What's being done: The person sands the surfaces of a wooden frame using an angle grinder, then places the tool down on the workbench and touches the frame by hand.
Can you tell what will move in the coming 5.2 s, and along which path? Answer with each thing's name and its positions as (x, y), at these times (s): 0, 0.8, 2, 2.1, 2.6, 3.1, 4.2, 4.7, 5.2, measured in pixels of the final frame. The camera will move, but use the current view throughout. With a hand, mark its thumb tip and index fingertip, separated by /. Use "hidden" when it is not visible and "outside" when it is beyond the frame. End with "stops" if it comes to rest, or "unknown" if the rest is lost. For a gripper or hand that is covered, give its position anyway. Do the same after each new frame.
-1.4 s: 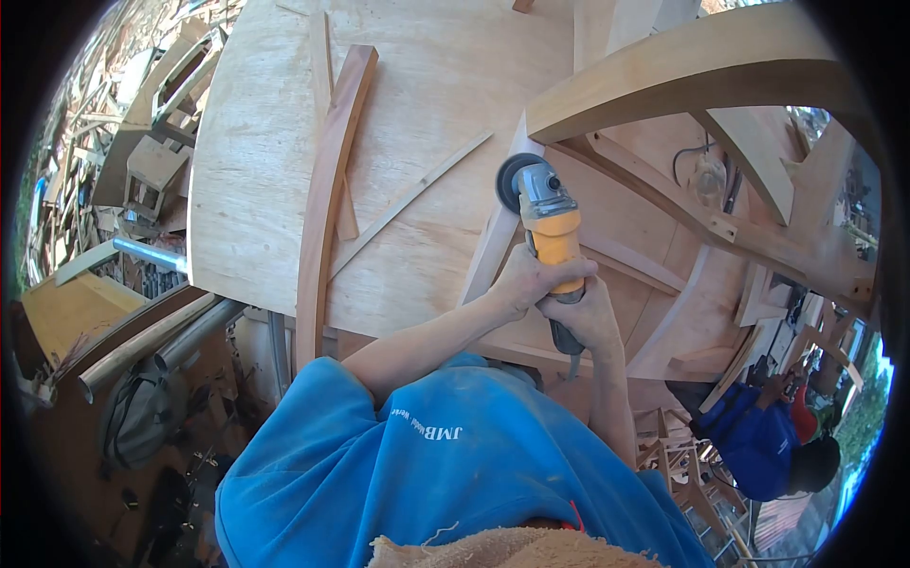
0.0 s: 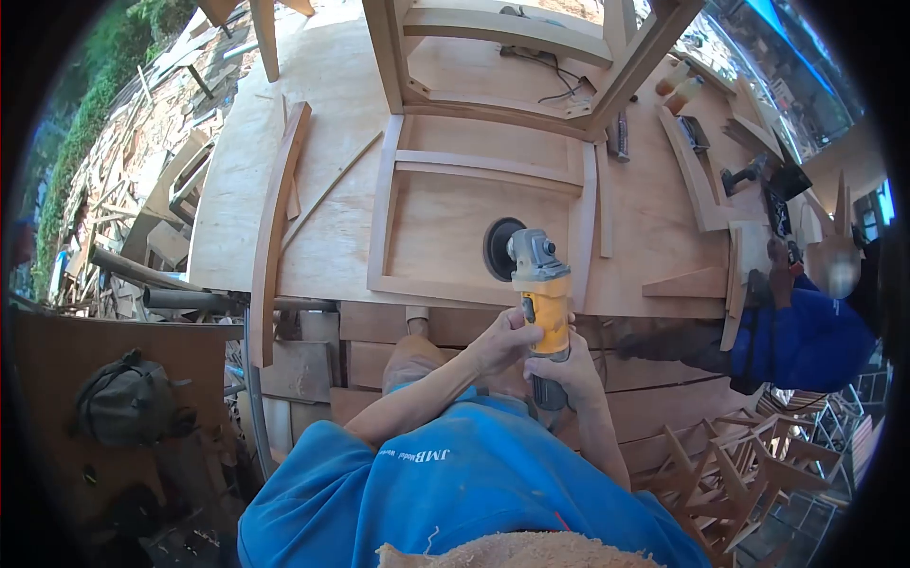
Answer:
yellow angle grinder: (546, 305) (356, 288) (319, 230) (321, 231) (322, 232) (322, 235) (316, 242) stops
left hand: (540, 329)/(564, 312) (366, 304)/(368, 290) (333, 252)/(316, 242) (335, 252)/(316, 240) (340, 257)/(317, 246) (340, 266)/(311, 248) (426, 289)/(393, 253) (417, 278)/(394, 253) (399, 278)/(359, 261)
right hand: (529, 363)/(532, 336) (419, 375)/(437, 353) (442, 389)/(464, 379) (446, 394)/(466, 385) (462, 408)/(481, 399) (466, 411)/(488, 400) (547, 396)/(569, 369) (562, 365)/(581, 332) (542, 323)/(551, 292)

